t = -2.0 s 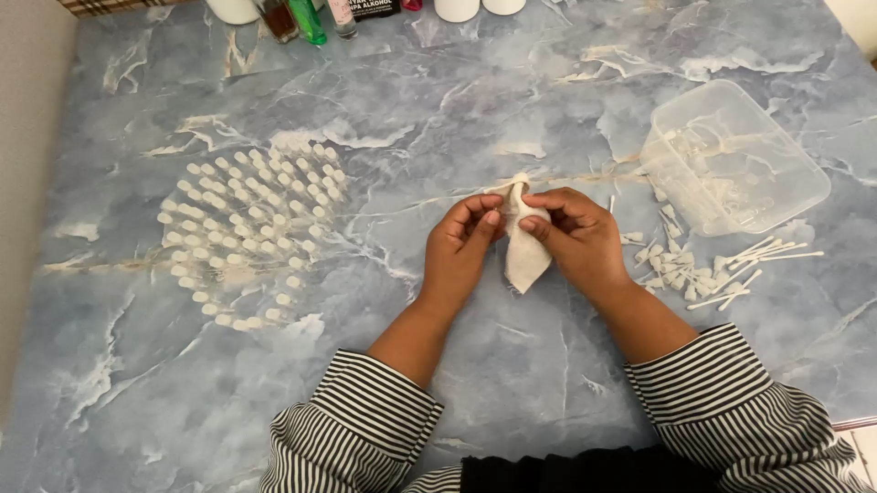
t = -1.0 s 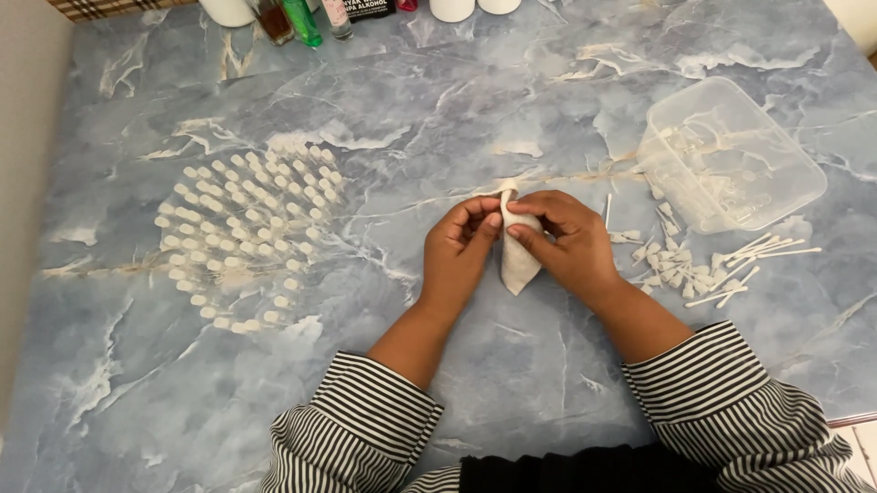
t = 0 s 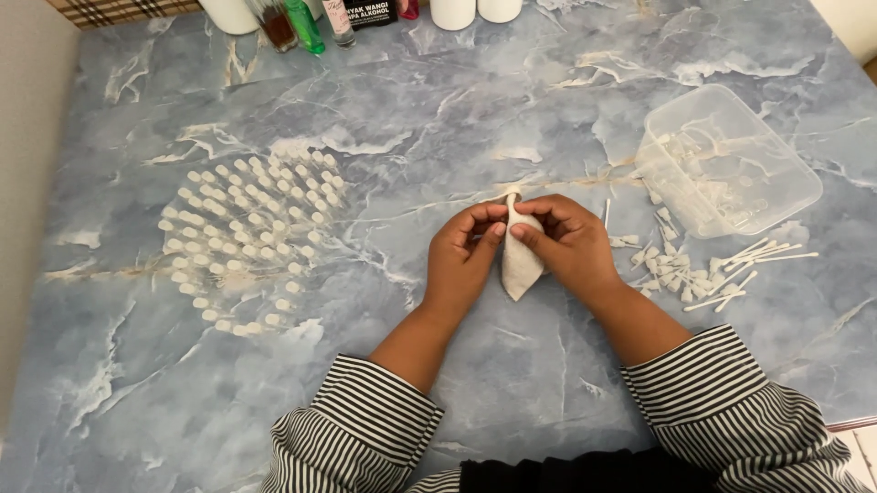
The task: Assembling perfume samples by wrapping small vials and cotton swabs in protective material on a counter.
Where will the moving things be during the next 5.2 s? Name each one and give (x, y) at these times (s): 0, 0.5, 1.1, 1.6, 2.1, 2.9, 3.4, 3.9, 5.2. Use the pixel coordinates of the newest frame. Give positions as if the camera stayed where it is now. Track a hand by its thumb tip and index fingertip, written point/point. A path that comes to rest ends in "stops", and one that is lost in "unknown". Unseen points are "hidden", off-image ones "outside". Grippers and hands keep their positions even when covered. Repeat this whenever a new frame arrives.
cream cloth: (519, 260) (515, 260) (515, 261) (514, 261) (520, 261) (539, 316) (539, 307) stops
white cotton swab: hidden hidden hidden hidden hidden (529, 239) (529, 239) (516, 258) (535, 218)
left hand: (502, 222)/(504, 208) (503, 220)/(505, 207) (495, 217)/(499, 208) (499, 216)/(501, 208) (510, 224)/(504, 209) (502, 223)/(506, 206) (510, 228)/(513, 202) (510, 232)/(513, 208) (513, 238)/(516, 217)
right hand: (516, 229)/(519, 206) (512, 233)/(516, 208) (509, 234)/(513, 210) (512, 232)/(516, 211) (518, 223)/(523, 204) (510, 299)/(509, 285) (569, 209)/(567, 199) (529, 252)/(531, 244) (543, 212)/(545, 224)

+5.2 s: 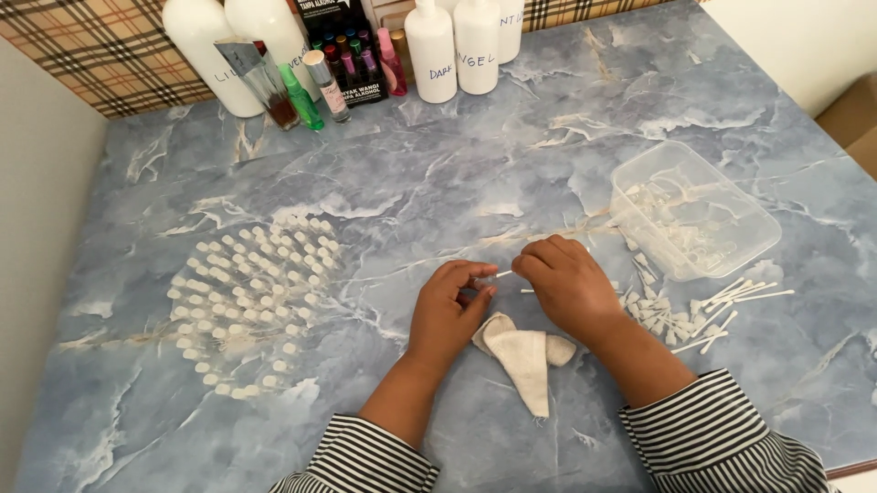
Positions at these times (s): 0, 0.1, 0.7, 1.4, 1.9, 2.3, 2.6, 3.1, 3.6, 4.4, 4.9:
white cotton swab: (510, 273) (503, 276) (499, 276) (500, 281) (501, 284) (502, 283) (503, 280) (502, 283) (501, 281) stops
right hand: (522, 264)/(525, 275) (518, 269)/(520, 279) (516, 272)/(519, 277) (517, 280)/(519, 283) (518, 282)/(518, 286) (519, 280)/(523, 288) (519, 277)/(526, 286) (518, 280)/(525, 290) (515, 280)/(522, 287) (515, 277)/(518, 280) (510, 272)/(513, 281)

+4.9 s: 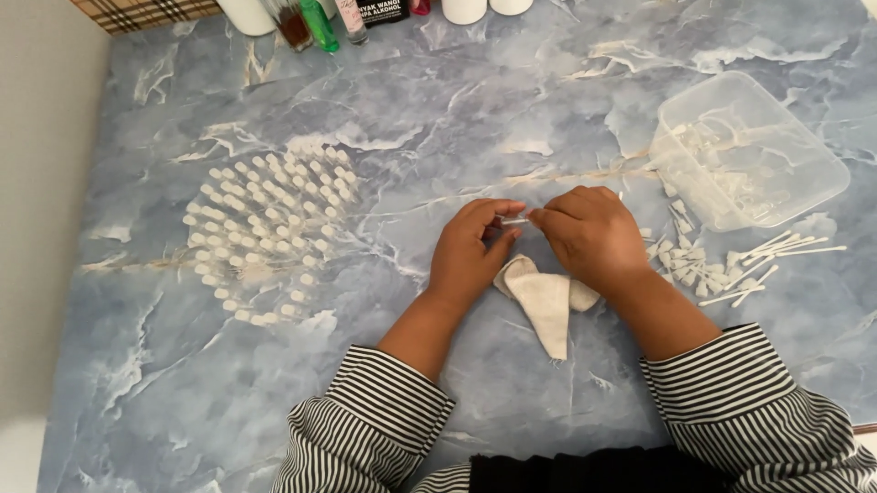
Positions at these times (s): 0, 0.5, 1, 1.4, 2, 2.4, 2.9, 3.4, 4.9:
white cotton swab: (521, 220) (525, 221) (527, 222) (547, 227) (540, 270) stops
left hand: (521, 231)/(522, 206) (521, 232)/(521, 207) (521, 232)/(522, 209) (504, 218)/(504, 198) (515, 224)/(515, 203) (513, 226)/(516, 202) (520, 225)/(508, 185) (637, 245)/(649, 221) (623, 236)/(618, 212)
right hand: (539, 212)/(540, 222) (540, 213)/(539, 221) (541, 215)/(539, 218) (551, 225)/(549, 223) (537, 237)/(537, 230) (530, 239)/(528, 219) (540, 224)/(535, 212) (664, 226)/(665, 211) (621, 228)/(622, 211)

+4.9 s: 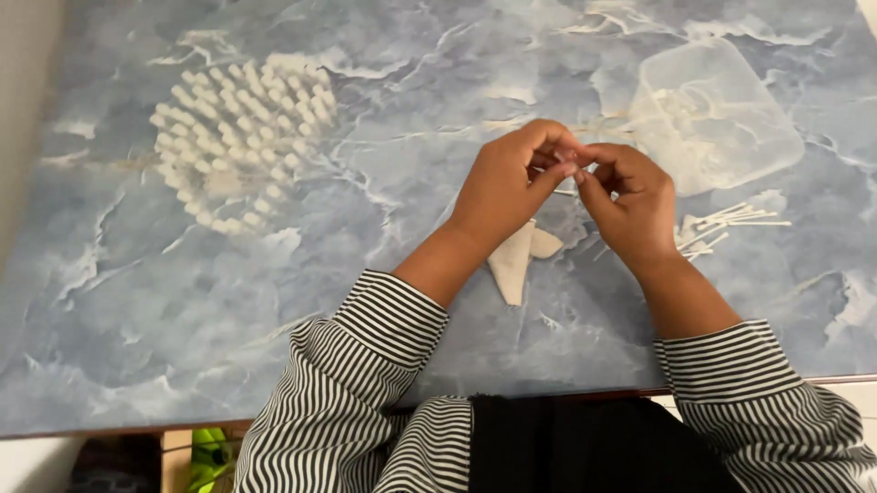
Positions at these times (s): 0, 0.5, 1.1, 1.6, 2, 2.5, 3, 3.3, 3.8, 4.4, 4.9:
white cotton swab: (563, 193) (563, 193) (563, 193) (563, 193) (563, 193) (563, 193) (563, 193) (563, 193) (563, 193) (563, 193) (519, 189)
small white spray pump with tube: (577, 167) (478, 164) (486, 167) (474, 171) (488, 173) (487, 173) (481, 173) (483, 176) (481, 173) (464, 163) (451, 155)
left hand: (578, 170)/(576, 146) (480, 173)/(475, 151) (478, 177)/(480, 162) (477, 173)/(471, 147) (484, 180)/(480, 153) (480, 174)/(480, 155) (477, 173)/(474, 153) (482, 181)/(478, 157) (477, 173)/(475, 154) (449, 157)/(466, 142) (447, 158)/(455, 149)
right hand: (582, 171)/(584, 152) (485, 176)/(486, 146) (492, 187)/(494, 158) (499, 172)/(498, 167) (500, 175)/(506, 154) (498, 177)/(500, 164) (493, 181)/(495, 175) (496, 179)/(495, 174) (494, 178)/(493, 172) (542, 145)/(539, 142) (524, 186)/(527, 187)

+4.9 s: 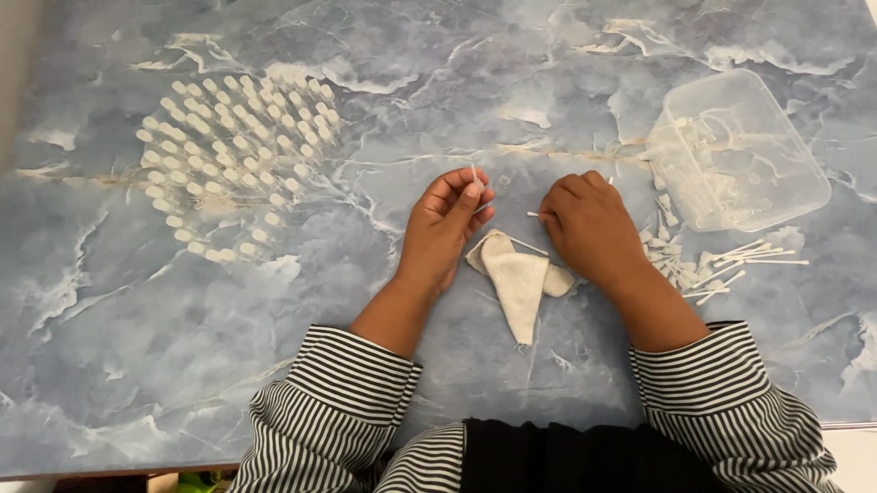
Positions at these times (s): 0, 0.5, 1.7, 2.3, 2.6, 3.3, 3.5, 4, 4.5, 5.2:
small clear glass vial: (503, 183) (503, 183) (503, 183) (503, 183) (503, 183) (505, 188) (507, 197) (513, 200) (519, 204) (517, 197)
white cotton swab: (541, 215) (530, 201) (539, 201) (566, 219) (570, 219) (547, 198) (549, 202) hidden hidden (553, 210)
small white spray pump with tube: (477, 182) (481, 185) (500, 197) (521, 208) (524, 208) (530, 184) (525, 195) hidden hidden (525, 189)
left hand: (473, 186)/(480, 175) (476, 186)/(480, 176) (498, 200)/(498, 187) (516, 211)/(516, 199) (512, 206)/(517, 196) (506, 200)/(512, 168) (514, 206)/(519, 183) (511, 216)/(516, 169) (513, 219)/(515, 166) (519, 209)/(515, 185)
right hand: (546, 213)/(550, 213) (529, 203)/(526, 202) (541, 200)/(538, 203) (527, 215)/(528, 199) (527, 213)/(531, 198) (535, 186)/(534, 176) (527, 195)/(526, 188) (522, 212)/(519, 190) (517, 223)/(520, 185) (524, 210)/(526, 180)

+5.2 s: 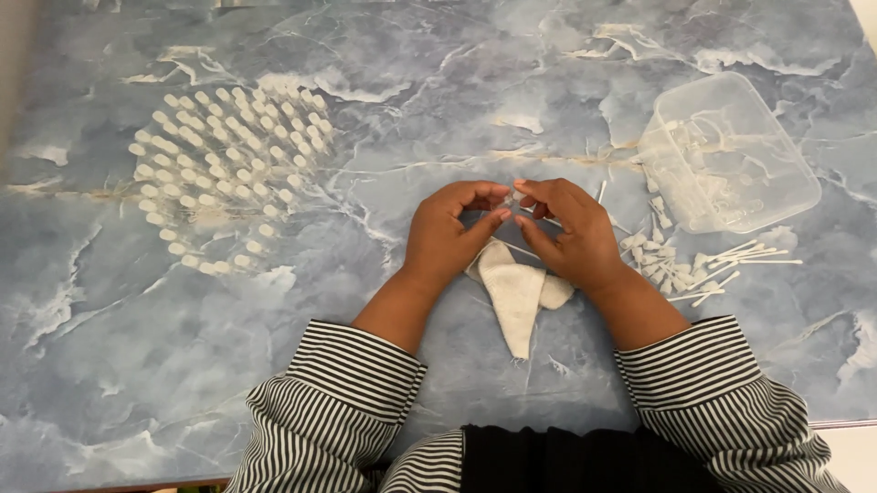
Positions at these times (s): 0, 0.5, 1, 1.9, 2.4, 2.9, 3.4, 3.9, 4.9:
small clear glass vial: (508, 203) (508, 194) (520, 208) (520, 214) (521, 211) (523, 215) (521, 206) (528, 200) (520, 207)
small white spray pump with tube: (517, 194) (527, 192) (524, 196) (526, 207) (522, 201) (506, 217) (520, 193) (533, 185) (527, 196)
left hand: (511, 214)/(507, 191) (501, 203)/(501, 183) (513, 215)/(518, 201) (519, 221)/(523, 203) (514, 223)/(519, 205) (514, 226)/(519, 203) (516, 221)/(518, 203) (513, 214)/(517, 198) (516, 214)/(517, 192)
right hand: (516, 216)/(517, 186) (536, 195)/(532, 184) (519, 209)/(522, 185) (510, 218)/(528, 203) (516, 217)/(533, 203) (510, 221)/(520, 205) (526, 202)/(525, 194) (535, 194)/(527, 186) (530, 203)/(527, 181)

